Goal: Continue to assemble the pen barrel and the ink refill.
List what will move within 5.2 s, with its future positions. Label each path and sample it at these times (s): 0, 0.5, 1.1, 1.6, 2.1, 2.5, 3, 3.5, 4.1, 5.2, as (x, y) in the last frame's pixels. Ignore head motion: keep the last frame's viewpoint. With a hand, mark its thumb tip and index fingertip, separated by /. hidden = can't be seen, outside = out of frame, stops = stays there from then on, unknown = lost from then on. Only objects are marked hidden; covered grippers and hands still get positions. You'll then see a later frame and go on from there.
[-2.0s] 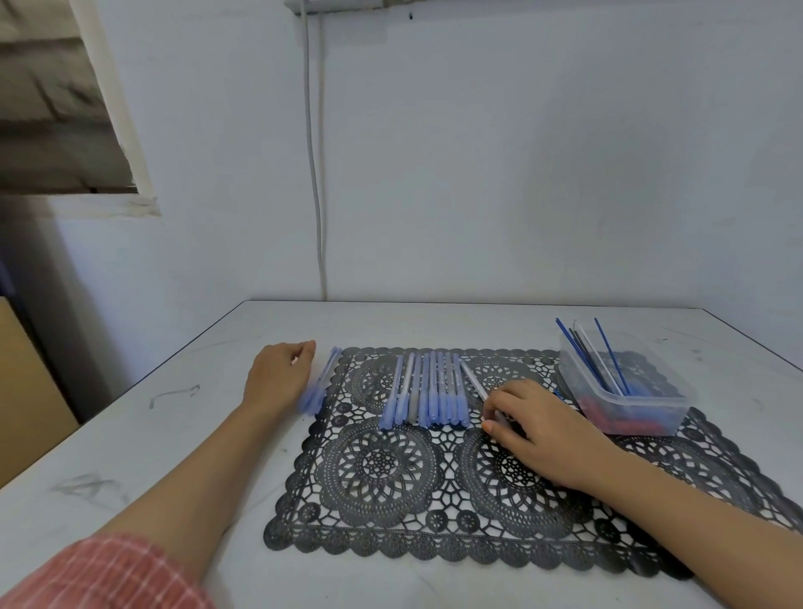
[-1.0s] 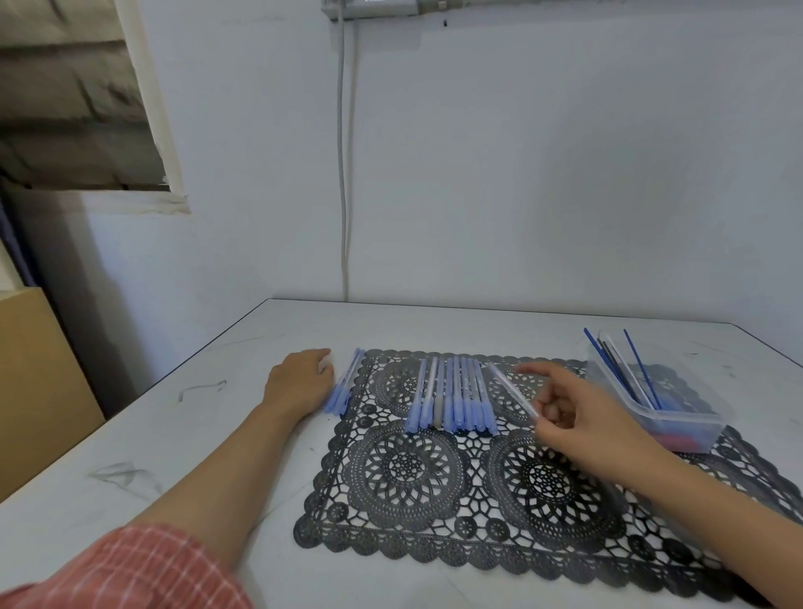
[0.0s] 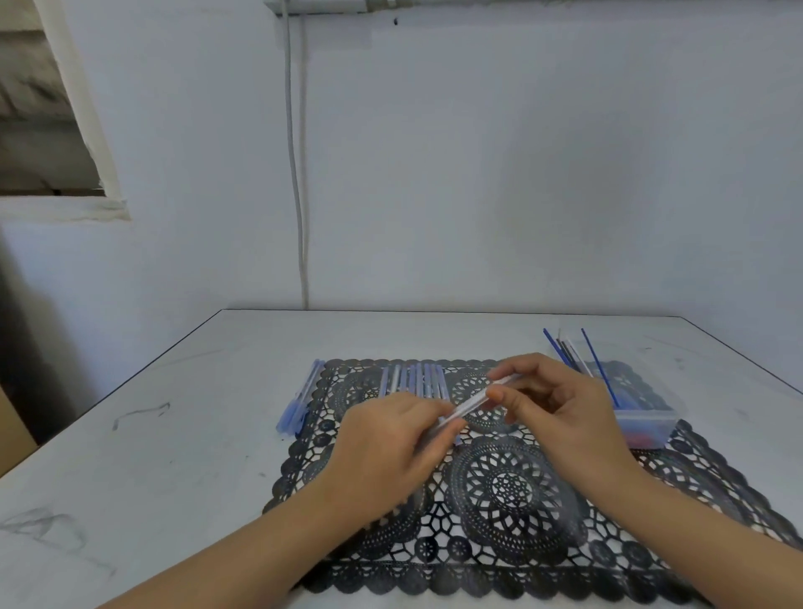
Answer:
clear pen barrel with grey cap: (467, 408) (448, 408) (444, 418) (433, 419) (432, 419) (433, 421) (429, 418) (426, 413) (426, 406) (413, 390)
left hand: (461, 416)/(460, 413) (441, 408)/(431, 411) (440, 412)/(407, 440) (437, 414)/(396, 438) (438, 415)/(396, 436) (439, 418)/(399, 437) (436, 414)/(395, 435) (429, 411)/(390, 433) (429, 402)/(399, 408) (412, 386)/(387, 403)
right hand: (489, 393)/(486, 377) (493, 396)/(481, 391) (484, 404)/(487, 405) (481, 419)/(474, 409) (478, 423)/(462, 403) (476, 429)/(463, 393) (479, 419)/(467, 404) (486, 413)/(468, 398) (495, 421)/(474, 406) (493, 395)/(495, 405)

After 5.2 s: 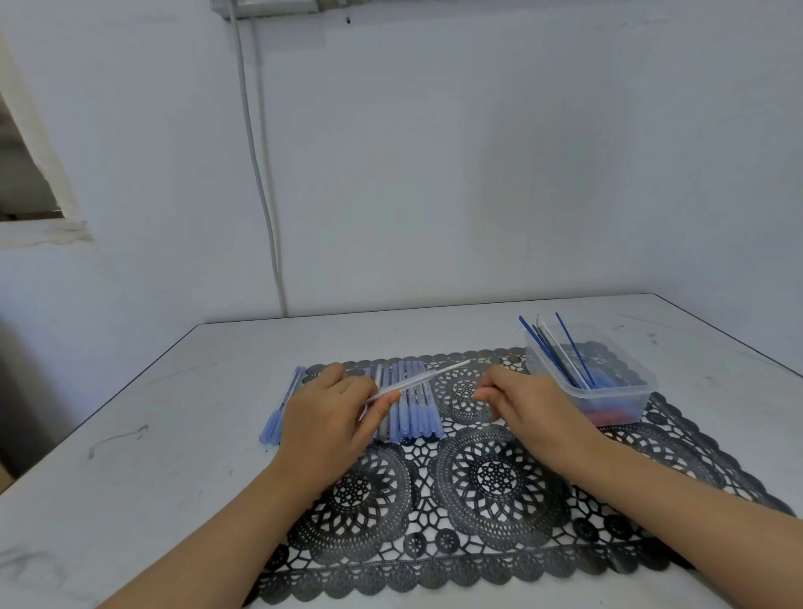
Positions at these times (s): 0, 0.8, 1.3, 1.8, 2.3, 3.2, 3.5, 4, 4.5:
white ink refill: (428, 375) (432, 382) (438, 388) (447, 383) (502, 335) (572, 430) stops
small blue pen end plug: (481, 389) (479, 425) (485, 427) stops
left hand: (390, 385)/(367, 404) (395, 386)/(370, 408) (400, 391)/(374, 413) (400, 392)/(376, 416) (398, 393)/(379, 417) (400, 401)/(379, 422) stops
right hand: (472, 386)/(474, 395) (463, 420)/(454, 412) (466, 392)/(458, 359) (477, 378)/(471, 375) (539, 301)/(531, 299) (502, 360)/(511, 360) (503, 362)/(510, 358) (554, 334)/(535, 332) (562, 365)/(546, 355)

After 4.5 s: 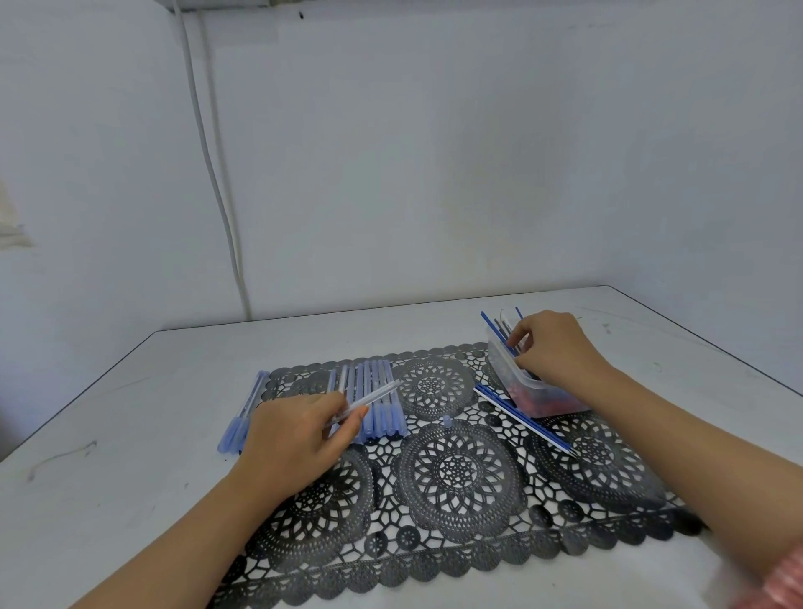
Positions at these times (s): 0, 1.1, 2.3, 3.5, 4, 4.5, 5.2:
clear pen barrel with grey cap: (359, 403) (360, 405) (358, 402) (365, 411) (364, 410) (368, 412) (370, 415)
blue ink refill: hidden (502, 340) (458, 345) (449, 377) (419, 385) (391, 402) (392, 410)
left hand: (361, 402)/(339, 428) (364, 400)/(340, 428) (360, 401)/(337, 430) (366, 412)/(349, 434) (370, 407)/(348, 434) (370, 415)/(351, 435) (375, 414)/(355, 428)
right hand: (521, 358)/(507, 349) (508, 346)/(507, 348) (466, 348)/(450, 333) (465, 396)/(404, 370) (429, 377)/(448, 367) (460, 399)/(428, 378) (441, 406)/(410, 398)

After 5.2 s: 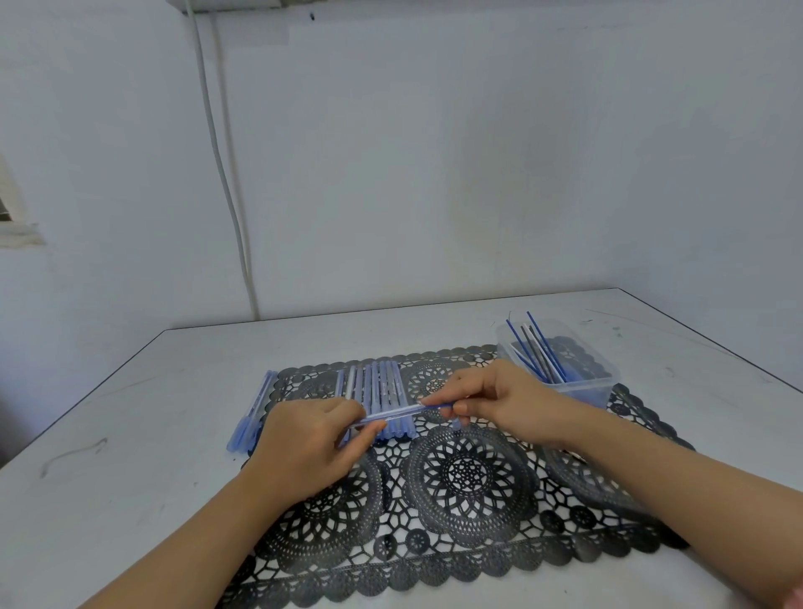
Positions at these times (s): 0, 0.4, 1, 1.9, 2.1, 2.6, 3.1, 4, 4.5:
blue ink refill: (401, 412) (395, 423) (385, 406) (388, 409) hidden hidden hidden hidden hidden
small blue pen end plug: (457, 426) (454, 419) (451, 409) (435, 395) (431, 402) (431, 396) (428, 404) hidden hidden
right hand: (451, 408)/(419, 400) (432, 421)/(430, 414) (442, 404)/(435, 397) (434, 399)/(422, 381) (433, 406)/(419, 389) (434, 402)/(419, 385) (428, 398)/(417, 392) (429, 395)/(440, 413) (429, 398)/(424, 401)

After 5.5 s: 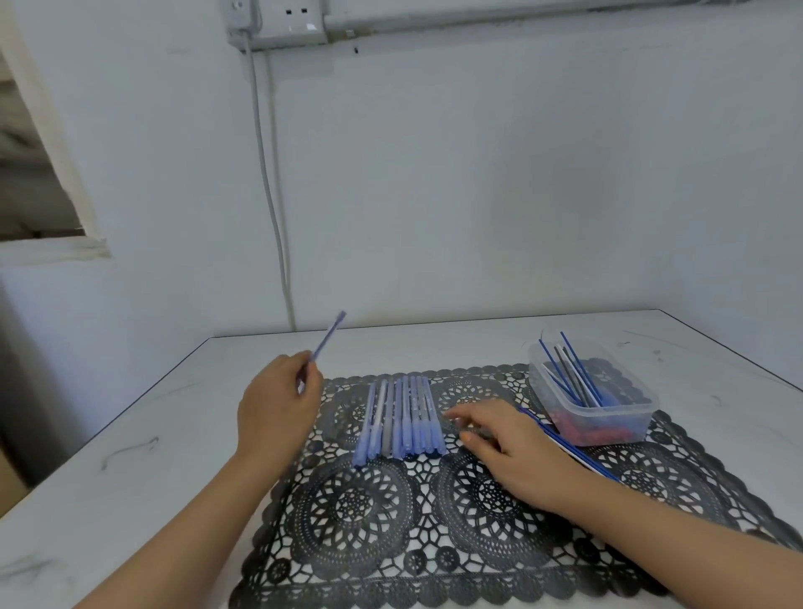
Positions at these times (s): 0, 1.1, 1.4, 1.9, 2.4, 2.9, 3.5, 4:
clear pen barrel with grey cap: (317, 350) (277, 420) stops
clear pen barrel with blue cap: (434, 416) (439, 415) (451, 428) (455, 430) (463, 402) (464, 419) (432, 409) (430, 423)
left hand: (309, 362)/(317, 372) (277, 407)/(279, 424) (256, 403)/(266, 412) (254, 406)/(255, 388) (267, 377)/(267, 363) (455, 448)/(446, 434) (408, 415)/(411, 409) (414, 417)/(397, 439)
right hand: (458, 429)/(437, 406) (445, 446)/(430, 435) (450, 449)/(470, 453) (461, 445)/(441, 405) (458, 433)/(447, 378) (459, 423)/(459, 414) (472, 405)/(461, 401) (473, 420)/(460, 414)

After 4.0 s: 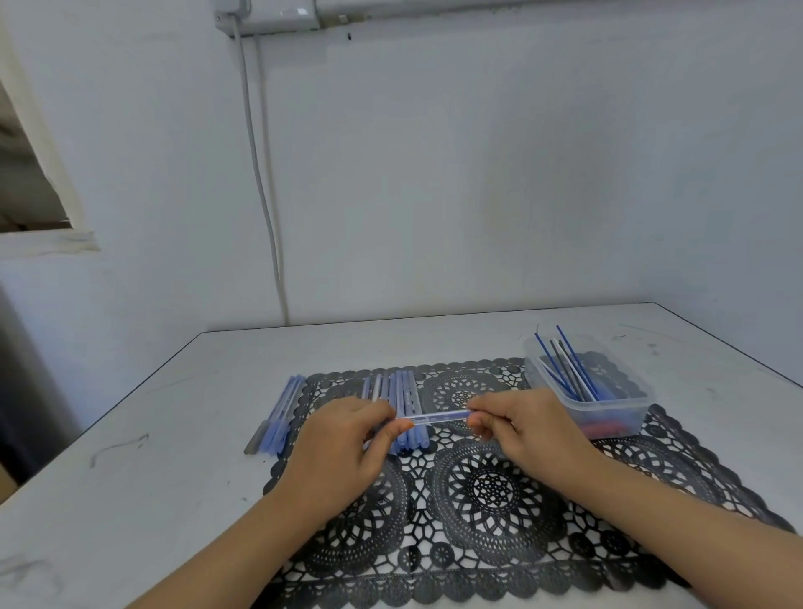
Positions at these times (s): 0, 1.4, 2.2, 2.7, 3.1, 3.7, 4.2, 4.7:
clear pen barrel with blue cap: (425, 418) (406, 415) (401, 414) (401, 417) (399, 413) (385, 406) stops
small blue pen end plug: hidden hidden hidden hidden hidden (493, 377) (473, 432) (474, 435)
left hand: (409, 412)/(391, 435) (400, 420)/(366, 439) (397, 419)/(361, 431) (396, 416)/(362, 429) (395, 415)/(363, 427) (389, 409)/(360, 421) (387, 411)/(357, 424) (386, 412)/(356, 428)
right hand: (469, 415)/(455, 408) (463, 406)/(447, 392) (468, 435)/(452, 413) (469, 425)/(449, 418) (471, 419)/(443, 408) (501, 398)/(469, 372) (466, 422)/(459, 420) (459, 437)/(447, 410)

